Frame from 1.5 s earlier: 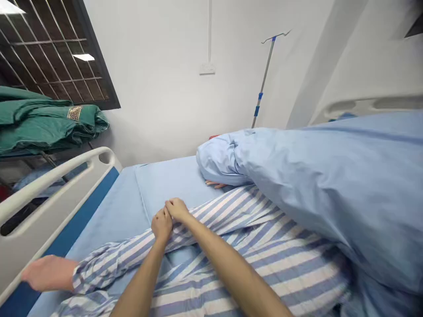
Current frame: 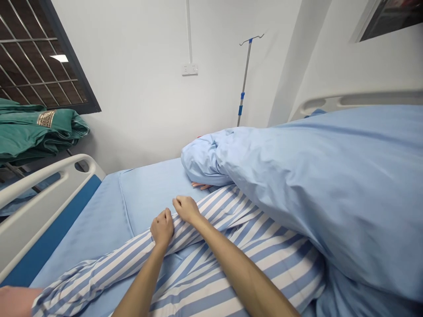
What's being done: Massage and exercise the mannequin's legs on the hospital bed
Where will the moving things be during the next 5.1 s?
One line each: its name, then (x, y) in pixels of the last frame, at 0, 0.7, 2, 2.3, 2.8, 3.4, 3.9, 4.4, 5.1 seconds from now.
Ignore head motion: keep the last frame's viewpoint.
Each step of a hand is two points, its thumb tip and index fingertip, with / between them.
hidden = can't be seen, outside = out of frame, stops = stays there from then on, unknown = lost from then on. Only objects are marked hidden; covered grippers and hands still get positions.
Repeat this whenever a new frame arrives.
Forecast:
left hand: (167, 209)/(170, 217) (178, 200)/(183, 207) (192, 192)/(195, 201) (190, 194)/(194, 201) (195, 193)/(198, 202) (199, 188)/(204, 196) (202, 189)/(205, 198) (209, 184)/(212, 193) (190, 194)/(192, 206)
right hand: (175, 199)/(177, 207) (180, 197)/(179, 205) (194, 186)/(192, 196) (192, 186)/(190, 195) (197, 186)/(197, 196) (202, 181)/(202, 189) (206, 184)/(206, 193) unknown

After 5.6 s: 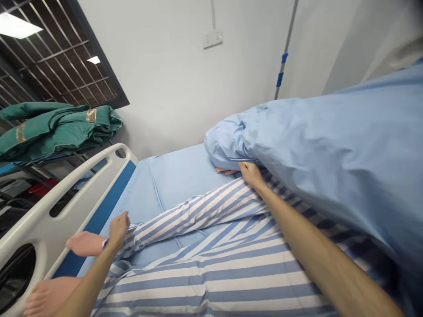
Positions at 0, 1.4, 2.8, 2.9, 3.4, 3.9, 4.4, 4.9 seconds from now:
right hand: (239, 163)/(241, 172) (123, 216)/(124, 227) (128, 215)/(129, 226) (129, 214)/(130, 225) (128, 214)/(132, 220) (135, 213)/(136, 221) (139, 208)/(139, 218) (137, 206)/(141, 213)

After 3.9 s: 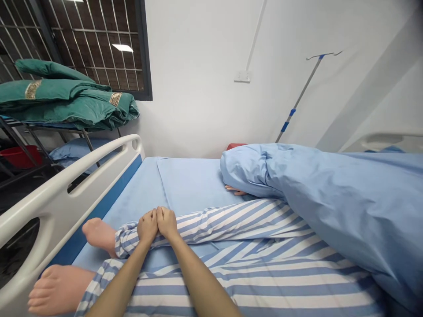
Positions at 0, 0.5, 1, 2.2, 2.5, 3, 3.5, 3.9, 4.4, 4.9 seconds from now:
left hand: (156, 209)/(158, 217) (161, 205)/(164, 214) (162, 206)/(165, 215) (172, 207)/(174, 212) (175, 206)/(175, 211) (182, 196)/(185, 207) (183, 202)/(186, 211) (185, 203)/(188, 212) (191, 190)/(192, 199) (193, 200)/(195, 209)
right hand: (160, 207)/(156, 216) (165, 203)/(161, 213) (166, 200)/(163, 209) (176, 196)/(175, 208) (179, 203)/(177, 212) (186, 199)/(182, 208) (188, 197)/(186, 207) (190, 198)/(188, 208) (196, 199)/(192, 208) (197, 194)/(196, 203)

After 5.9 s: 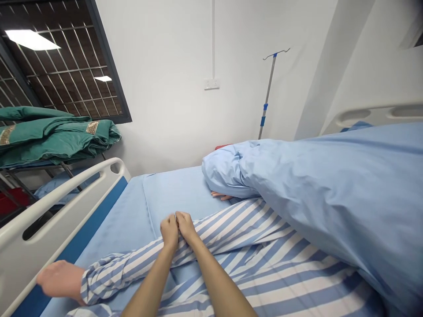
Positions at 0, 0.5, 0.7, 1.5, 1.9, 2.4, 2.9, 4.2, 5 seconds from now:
left hand: (172, 212)/(175, 222) (177, 218)/(181, 226) (178, 216)/(182, 227) (192, 206)/(195, 217) (193, 210)/(197, 220) (196, 210)/(200, 217) (204, 201)/(207, 211) (223, 187)/(221, 198) (214, 201)/(220, 212)
right hand: (177, 211)/(178, 222) (178, 207)/(181, 217) (182, 204)/(184, 216) (197, 202)/(197, 213) (197, 202)/(197, 213) (199, 207)/(197, 216) (209, 199)/(207, 210) (218, 195)/(217, 205) (216, 193)/(219, 204)

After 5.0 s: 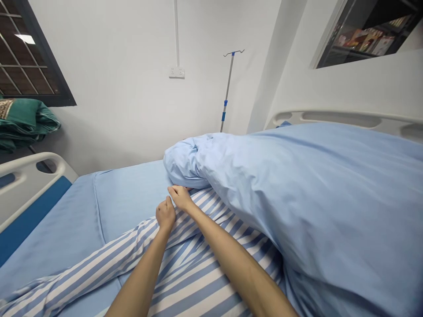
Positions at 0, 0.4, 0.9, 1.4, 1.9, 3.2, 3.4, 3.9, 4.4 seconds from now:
left hand: (168, 197)/(174, 207) (171, 191)/(176, 203) (178, 190)/(184, 200) (180, 190)/(185, 201) (187, 176)/(190, 186) (91, 228)/(92, 245) (33, 260)/(35, 280) (40, 273)/(51, 275) (23, 279)/(39, 278)
right hand: (169, 189)/(172, 199) (175, 190)/(174, 200) (182, 185)/(177, 191) unknown

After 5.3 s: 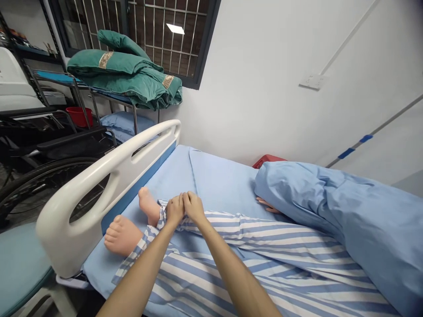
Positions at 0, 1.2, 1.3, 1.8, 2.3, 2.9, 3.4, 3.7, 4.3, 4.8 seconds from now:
left hand: (183, 195)/(185, 200) (190, 196)/(192, 202) (191, 197)/(192, 204) (197, 195)/(197, 205) (204, 195)/(205, 204) (205, 196)/(206, 207) (210, 187)/(212, 196) (217, 196)/(217, 206) (218, 198)/(217, 210) (229, 195)/(229, 206)
right hand: (185, 192)/(184, 201) (195, 191)/(194, 201) (195, 190)/(195, 201) (202, 196)/(198, 205) (209, 195)/(206, 203) (213, 195)/(212, 206) (220, 196)/(216, 206) (222, 196)/(218, 205) (225, 199)/(222, 208) (236, 198)/(232, 206)

